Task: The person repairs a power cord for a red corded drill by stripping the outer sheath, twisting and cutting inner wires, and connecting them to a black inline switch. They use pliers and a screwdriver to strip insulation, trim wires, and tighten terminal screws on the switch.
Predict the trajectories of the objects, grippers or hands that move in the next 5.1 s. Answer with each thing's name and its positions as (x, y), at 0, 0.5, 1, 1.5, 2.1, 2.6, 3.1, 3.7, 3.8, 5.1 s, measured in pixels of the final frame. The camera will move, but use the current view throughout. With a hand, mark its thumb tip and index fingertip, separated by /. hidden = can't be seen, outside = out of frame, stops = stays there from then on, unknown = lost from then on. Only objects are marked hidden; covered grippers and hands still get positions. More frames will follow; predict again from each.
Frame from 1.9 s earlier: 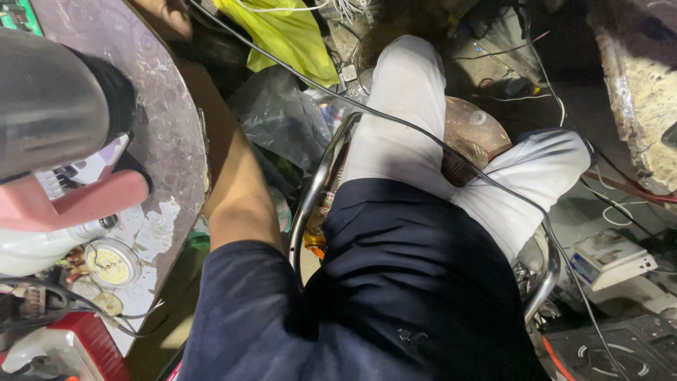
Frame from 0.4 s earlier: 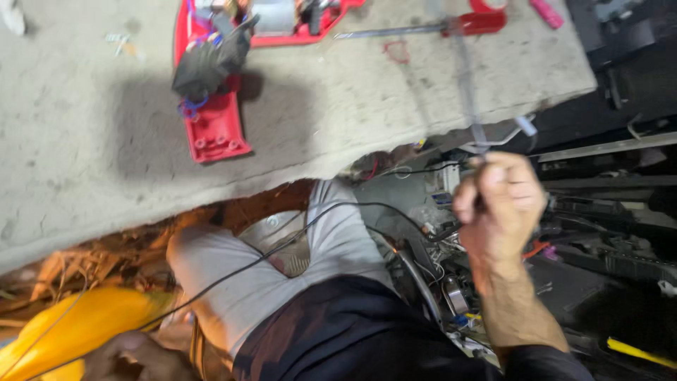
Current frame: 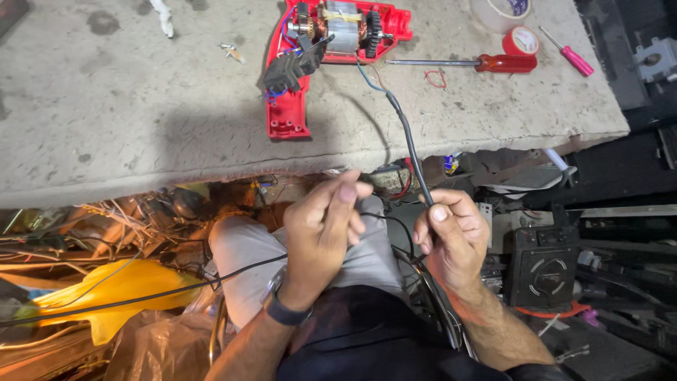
black power cord: (419, 175) (399, 185) (394, 154) (401, 135) (400, 137) (400, 145) (395, 138) (407, 141) (409, 139) (261, 228)
left hand: (344, 190)/(355, 175) (390, 147)/(395, 146) (385, 127)/(395, 142) (396, 118)/(397, 129) (393, 116)/(400, 109) (394, 112)/(393, 114) (389, 114)/(394, 121) (399, 114)/(397, 119) (400, 119)/(399, 116) outside
right hand: (456, 215)/(443, 204) (416, 210)/(404, 200) (408, 156)/(404, 150) (409, 130)/(407, 127) (411, 145)/(405, 145) (412, 156)/(408, 158) (409, 144)/(405, 146) (424, 150)/(418, 155) (427, 147)/(418, 152) unknown

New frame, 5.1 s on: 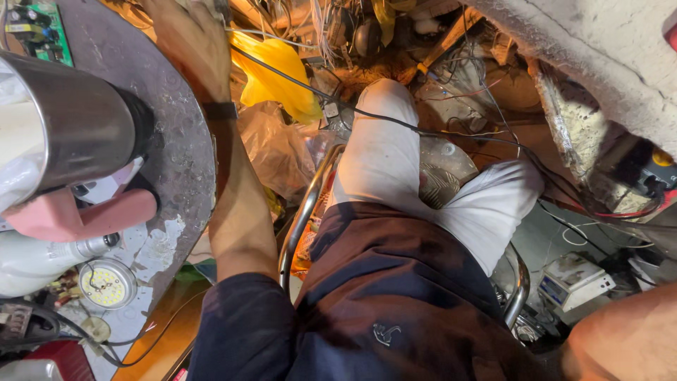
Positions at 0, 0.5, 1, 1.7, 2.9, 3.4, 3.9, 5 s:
black power cord: (423, 131) (413, 118) outside outside outside outside outside (449, 150)
red and yellow cutting pliers: hidden hidden hidden hidden (675, 277) outside outside (669, 292)
left hand: outside outside outside outside outside outside outside (448, 154)/(458, 156)

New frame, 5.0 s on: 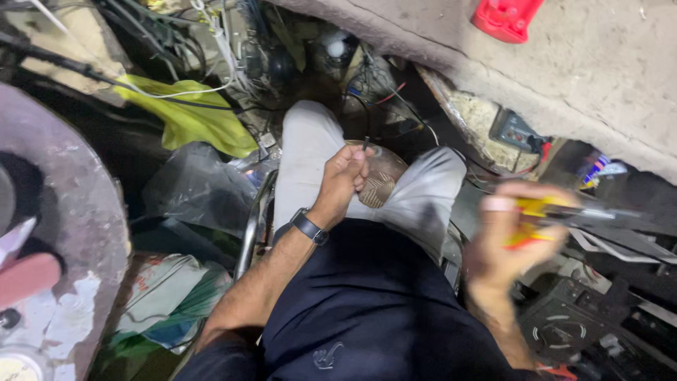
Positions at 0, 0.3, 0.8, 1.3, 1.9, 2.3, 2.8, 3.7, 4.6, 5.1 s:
black power cord: (365, 146) (396, 153) (543, 135) (585, 135) (601, 140) (588, 160) (597, 161) (537, 162) (581, 185) (588, 118)
red and yellow cutting pliers: (550, 215) (533, 194) (539, 192) (557, 188) (552, 194) (562, 201) (559, 205) (546, 206) outside outside
left hand: (364, 150)/(375, 150) (387, 164)/(398, 146) (526, 140)/(549, 105) (519, 155)/(584, 123) (561, 156)/(599, 134) (558, 168)/(585, 153) (573, 166)/(589, 156) (545, 225)/(522, 170) (605, 235)/(588, 193) (579, 132)/(606, 109)
right hand: (499, 203)/(541, 198) (465, 217)/(518, 154) (500, 228)/(554, 150) (516, 230)/(575, 146) (520, 227)/(549, 166) (527, 230)/(570, 153) (536, 254)/(549, 156) (529, 257)/(515, 188) (649, 234)/outside outside

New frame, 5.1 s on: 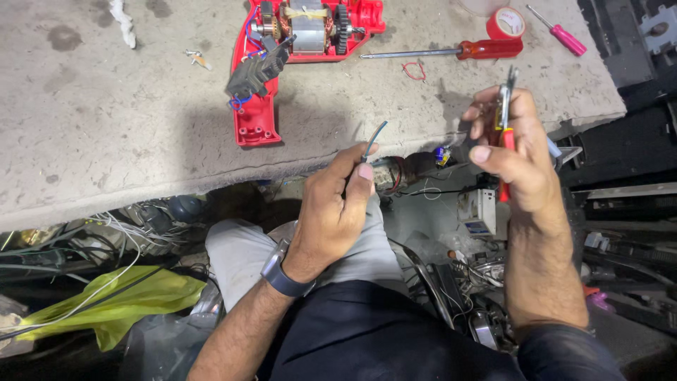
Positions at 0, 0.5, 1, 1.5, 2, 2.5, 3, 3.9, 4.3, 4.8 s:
black power cord: (364, 158) (357, 170) (346, 174) (362, 162) (378, 168) (379, 182) (377, 159) (379, 164) (383, 161) (358, 178)
red and yellow cutting pliers: (505, 129) (440, 159) (391, 293) (409, 200) (407, 206) (413, 203) (426, 187) (404, 203) stops
left hand: (364, 169)/(370, 146) (361, 181)/(363, 155) (354, 177)/(354, 158) (374, 168)/(379, 161) (383, 175)/(386, 168) (412, 220)/(377, 177) (370, 159)/(375, 154) (379, 165)/(369, 131) (381, 166)/(373, 134) (398, 199)/(362, 188)
right hand: (479, 158)/(479, 100) (410, 188)/(425, 145) (392, 351)/(361, 284) (399, 237)/(409, 166) (402, 234)/(397, 182) (415, 244)/(397, 199) (417, 234)/(408, 176) (402, 238)/(390, 180) (407, 231)/(391, 187) (411, 243)/(390, 198)

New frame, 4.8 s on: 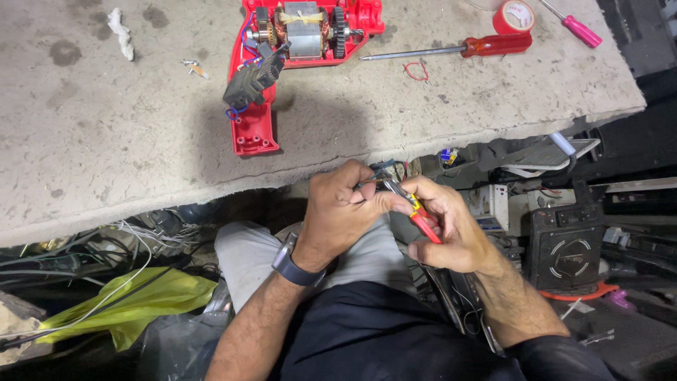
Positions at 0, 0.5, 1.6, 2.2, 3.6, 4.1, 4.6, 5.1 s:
black power cord: (362, 184) (349, 169) (387, 150) (378, 144) (357, 205) (357, 197) (358, 206) (349, 210)
red and yellow cutting pliers: (414, 208) (498, 48) (471, 23) stops
left hand: (403, 205)/(366, 194) (361, 169)/(346, 135) (385, 148)/(325, 74) (371, 154)/(357, 133) (341, 164)/(334, 149) (354, 173)/(344, 161) (346, 171)/(339, 160) (322, 179)/(319, 170)
right hand: (417, 250)/(394, 204) (464, 89)/(523, 24) (390, 150)/(381, 120) (384, 172)/(376, 151) (369, 173)/(372, 157) (370, 168)/(378, 157) (361, 169)/(369, 157) (353, 171)/(355, 151)

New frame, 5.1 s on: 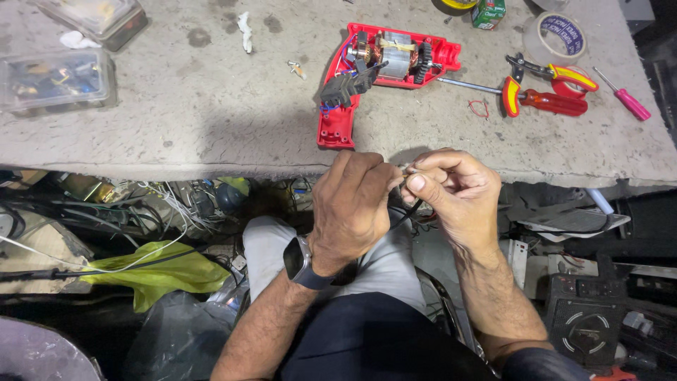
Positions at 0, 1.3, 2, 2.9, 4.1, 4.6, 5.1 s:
black power cord: (407, 213) (417, 175) (411, 189) (402, 191) (404, 183) (400, 189) (399, 194)
black trigger switch: (349, 85) (366, 78) (358, 77) (367, 72) (369, 78) (360, 87) (364, 85)
left hand: (391, 180)/(394, 171) (363, 99)/(358, 77) (355, 94)/(350, 70) (354, 106)/(353, 77) (356, 114)/(357, 99) (352, 125)/(343, 73) (351, 114)/(352, 75)
right hand: (415, 181)/(420, 164) (404, 103)/(408, 92) (384, 96)/(425, 80) (379, 96)/(419, 82) (384, 102)/(424, 78) (391, 109)/(436, 99) (378, 111)/(413, 101)

